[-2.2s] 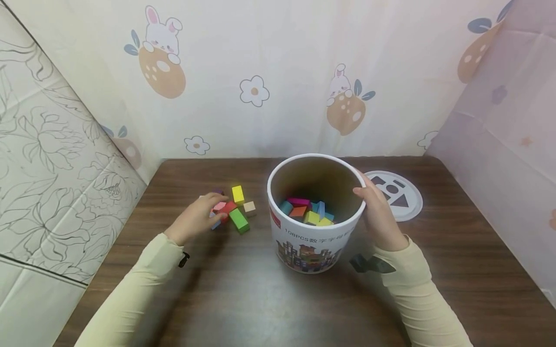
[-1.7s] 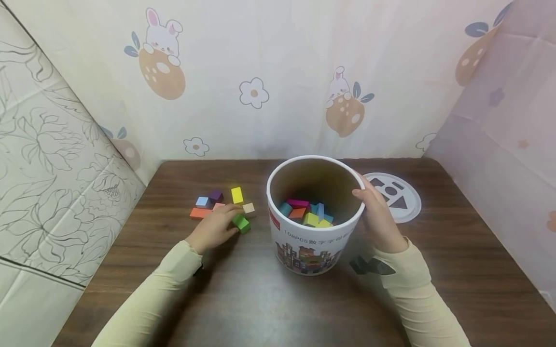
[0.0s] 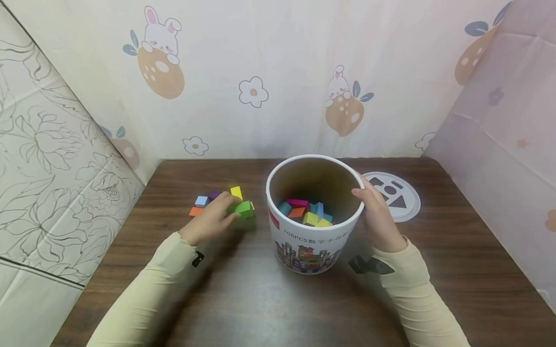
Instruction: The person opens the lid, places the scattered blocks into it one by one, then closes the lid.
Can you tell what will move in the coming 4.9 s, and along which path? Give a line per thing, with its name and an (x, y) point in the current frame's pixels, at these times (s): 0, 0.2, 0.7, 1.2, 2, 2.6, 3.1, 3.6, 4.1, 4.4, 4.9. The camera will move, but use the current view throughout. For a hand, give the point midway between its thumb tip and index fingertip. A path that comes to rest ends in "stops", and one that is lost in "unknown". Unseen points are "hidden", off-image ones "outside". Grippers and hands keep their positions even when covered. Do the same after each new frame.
green rectangular block: (243, 209) (240, 196) (248, 169) (291, 163) (333, 181) (327, 218) stops
left hand: (248, 210) (246, 197) (254, 169) (299, 162) (343, 182) (343, 188) (333, 175) (274, 159) (238, 196) (224, 213) (218, 220)

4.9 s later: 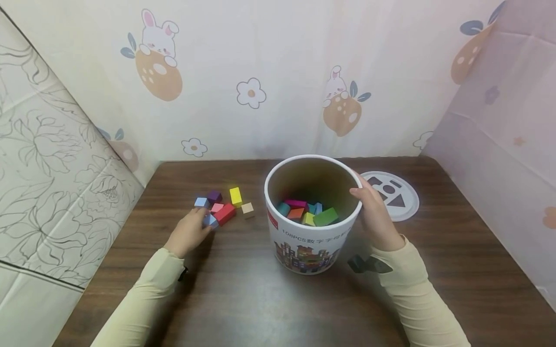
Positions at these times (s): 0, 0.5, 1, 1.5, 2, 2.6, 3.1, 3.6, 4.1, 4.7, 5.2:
light blue block: (210, 222) (210, 219) (216, 199) (242, 177) (293, 167) (325, 169) (327, 176) (321, 204) stops
left hand: (217, 221) (217, 217) (225, 197) (250, 176) (304, 165) (337, 167) (339, 175) (337, 176) (304, 158) (246, 173) (231, 196)

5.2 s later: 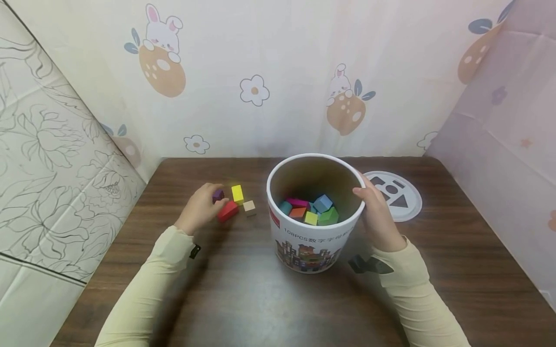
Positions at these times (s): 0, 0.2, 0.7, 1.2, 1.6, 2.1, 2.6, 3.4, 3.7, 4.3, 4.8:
red rectangular block: (228, 211) (228, 211) (229, 209) (229, 209) (227, 204) (230, 194) (243, 169) (312, 162) (323, 163) (330, 174) (320, 207)
left hand: (233, 194) (233, 202) (235, 211) (235, 210) (232, 205) (238, 194) (252, 170) (323, 164) (333, 164) (340, 175) (340, 173)

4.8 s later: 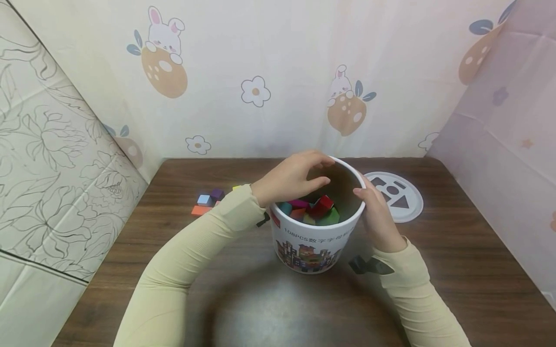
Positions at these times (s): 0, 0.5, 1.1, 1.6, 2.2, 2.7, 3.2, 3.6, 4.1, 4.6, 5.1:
natural wood cube: (250, 208) (250, 208) (250, 208) (251, 208) (252, 208) (253, 195) (257, 167) (284, 158) (322, 165) (329, 176) (335, 203)
left hand: (340, 174) (309, 150) (267, 179) (263, 204) (262, 210) (264, 192) (268, 163) (294, 158) (333, 165) (342, 175) (343, 175)

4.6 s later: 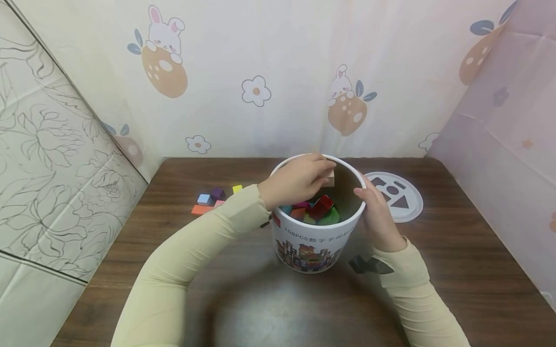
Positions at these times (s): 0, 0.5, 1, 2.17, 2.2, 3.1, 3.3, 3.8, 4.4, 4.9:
natural wood cube: (328, 178) (335, 206) stops
yellow rectangular block: (237, 189) (237, 189) (237, 189) (237, 189) (237, 189) (241, 188) (241, 187) (244, 186) (252, 169) (264, 147)
left hand: (341, 175) (343, 176) (334, 165) (252, 177) (252, 179) (250, 193) (249, 193) (252, 186) (263, 167) (277, 149)

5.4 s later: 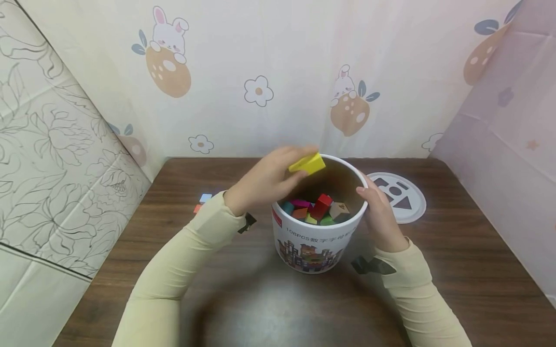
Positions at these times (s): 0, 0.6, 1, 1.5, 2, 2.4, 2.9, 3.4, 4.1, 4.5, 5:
yellow rectangular block: (308, 165) (326, 178) (295, 214) stops
orange flat block: (197, 208) (197, 208) (197, 208) (197, 208) (197, 208) (197, 208) (197, 208) (209, 210) (209, 207) (209, 208) (213, 205)
left hand: (321, 163) (338, 177) (335, 179) (333, 178) (299, 159) (254, 161) (224, 188) (218, 213) (214, 210) (214, 211) (219, 208)

